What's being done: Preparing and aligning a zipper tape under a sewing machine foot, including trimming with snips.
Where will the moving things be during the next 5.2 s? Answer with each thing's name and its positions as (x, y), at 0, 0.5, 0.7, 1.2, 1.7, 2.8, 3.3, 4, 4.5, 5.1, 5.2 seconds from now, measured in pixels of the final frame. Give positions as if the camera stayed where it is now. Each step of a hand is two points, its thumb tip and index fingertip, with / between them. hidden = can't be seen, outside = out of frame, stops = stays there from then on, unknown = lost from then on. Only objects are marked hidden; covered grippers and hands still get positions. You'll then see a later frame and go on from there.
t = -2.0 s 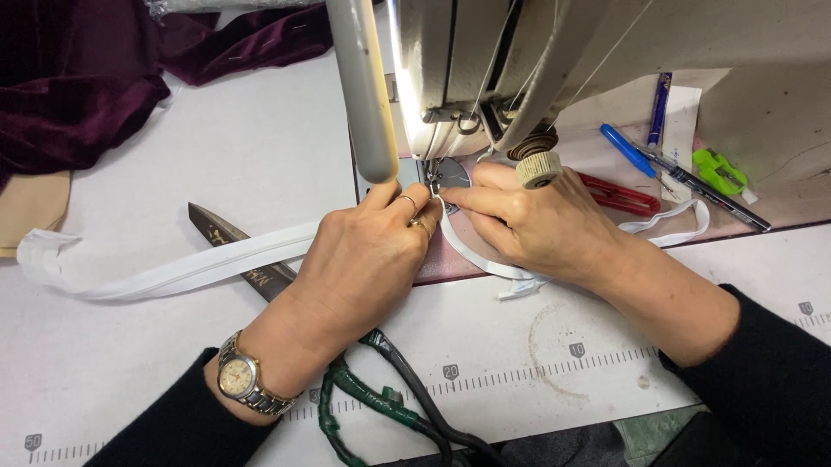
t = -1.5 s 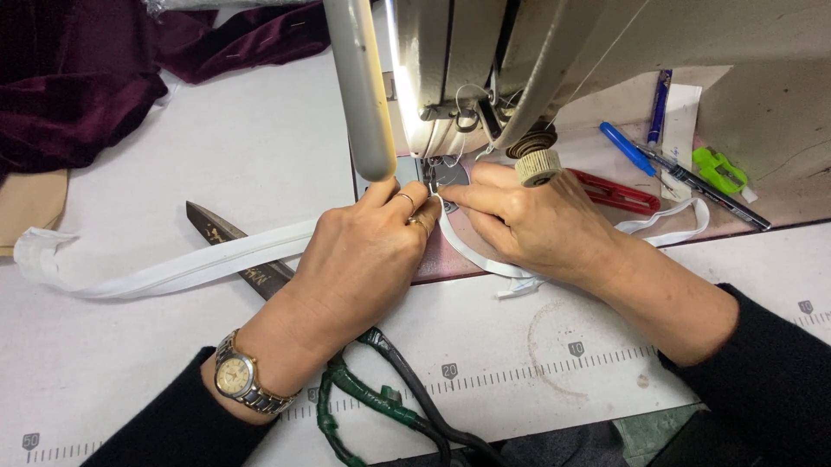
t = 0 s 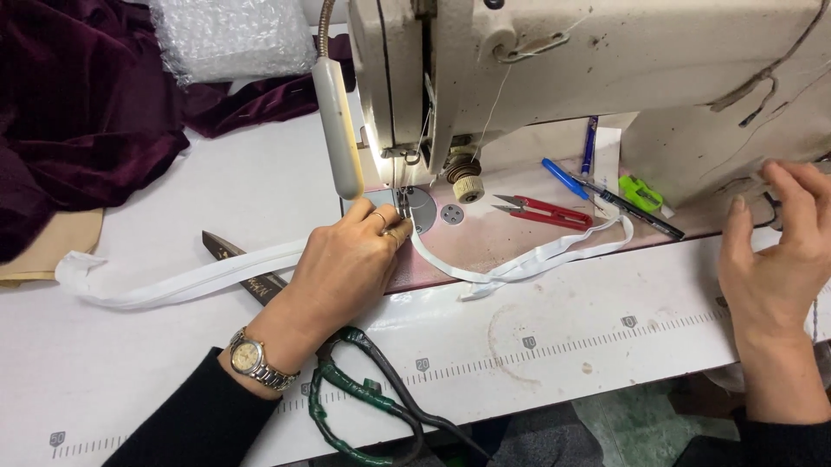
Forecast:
narrow white fabric strip: (519, 267) (519, 267) (519, 267) (519, 267) (519, 267) (519, 267) (519, 267) (519, 267) (519, 267) (489, 281) (488, 281)
right hand: (749, 202)/(766, 169) (743, 205)/(768, 169) (741, 206)/(766, 171) (741, 207)/(764, 170) (745, 213)/(742, 192) (746, 218)/(733, 198) (746, 216)/(733, 197) (745, 217)/(731, 197) (701, 213)/(694, 180) (440, 222)/(420, 223) (440, 222)/(420, 222)

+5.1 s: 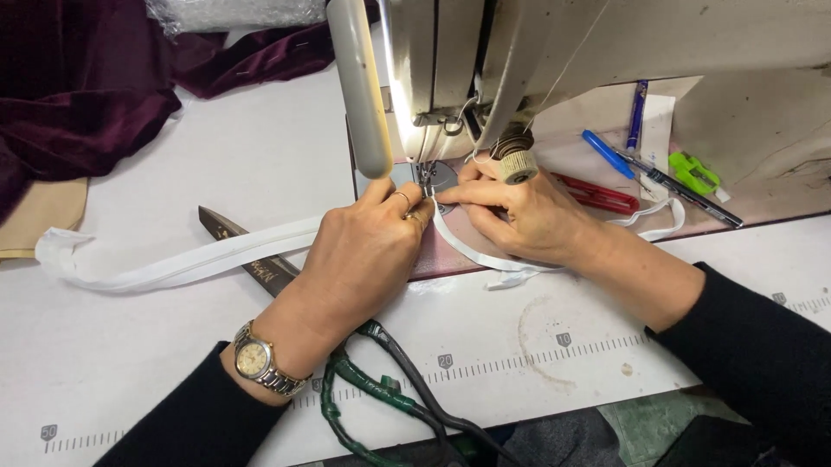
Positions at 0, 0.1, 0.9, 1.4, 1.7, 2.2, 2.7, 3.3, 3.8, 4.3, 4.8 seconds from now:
narrow white fabric strip: (517, 269) (516, 269) (516, 268) (515, 268) (513, 269) (509, 277) (499, 279) (494, 268) stops
left hand: (418, 222)/(428, 209) (417, 220)/(428, 209) (415, 222)/(428, 210) (410, 228)/(424, 209) (405, 227)/(416, 214) (407, 232)/(417, 217) (409, 231)/(413, 222) (411, 226)/(422, 216) (414, 221)/(428, 211) (415, 223)/(425, 212) (415, 224)/(422, 216)
right hand: (467, 203)/(443, 204) (466, 203)/(444, 202) (465, 199)/(441, 197) (463, 203)/(442, 199) (456, 221)/(444, 207) (444, 246)/(445, 225) (448, 247)/(444, 229) (460, 223)/(450, 223) (451, 222)/(448, 209) (451, 211)/(449, 210) (452, 211)/(445, 207)

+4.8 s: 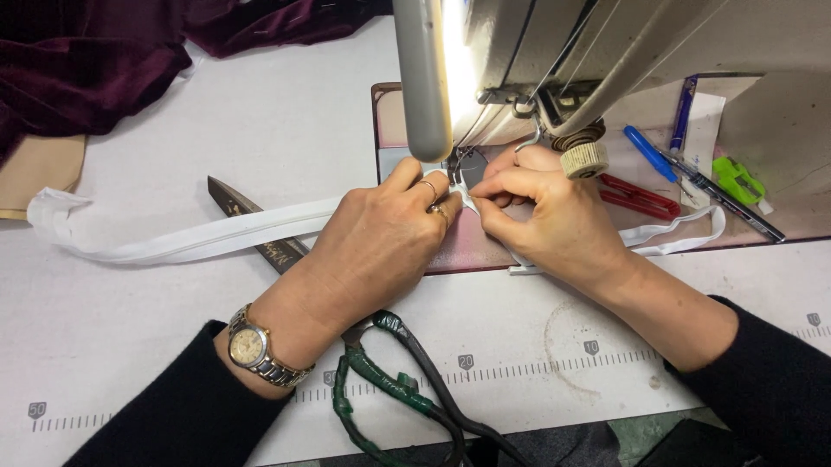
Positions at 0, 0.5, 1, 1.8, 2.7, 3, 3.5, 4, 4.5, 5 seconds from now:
narrow white fabric strip: (522, 265) (523, 266) (521, 270) (522, 268) (517, 266) (514, 268) (483, 251) stops
left hand: (441, 214)/(448, 205) (434, 218)/(456, 205) (434, 221)/(454, 211) (427, 207)/(442, 203) (428, 203)/(442, 208) (438, 208)/(434, 213) (438, 207)/(433, 215) (436, 209)/(438, 208) (437, 214)/(441, 212) (447, 221)/(453, 212)
right hand: (481, 201)/(474, 198) (481, 204)/(471, 199) (479, 204)/(466, 200) (484, 212)/(466, 202) (478, 230)/(469, 227) (473, 233)/(466, 227) (476, 235)/(471, 231) (473, 233)/(471, 229) (472, 234)/(474, 232) (489, 245)/(479, 241)

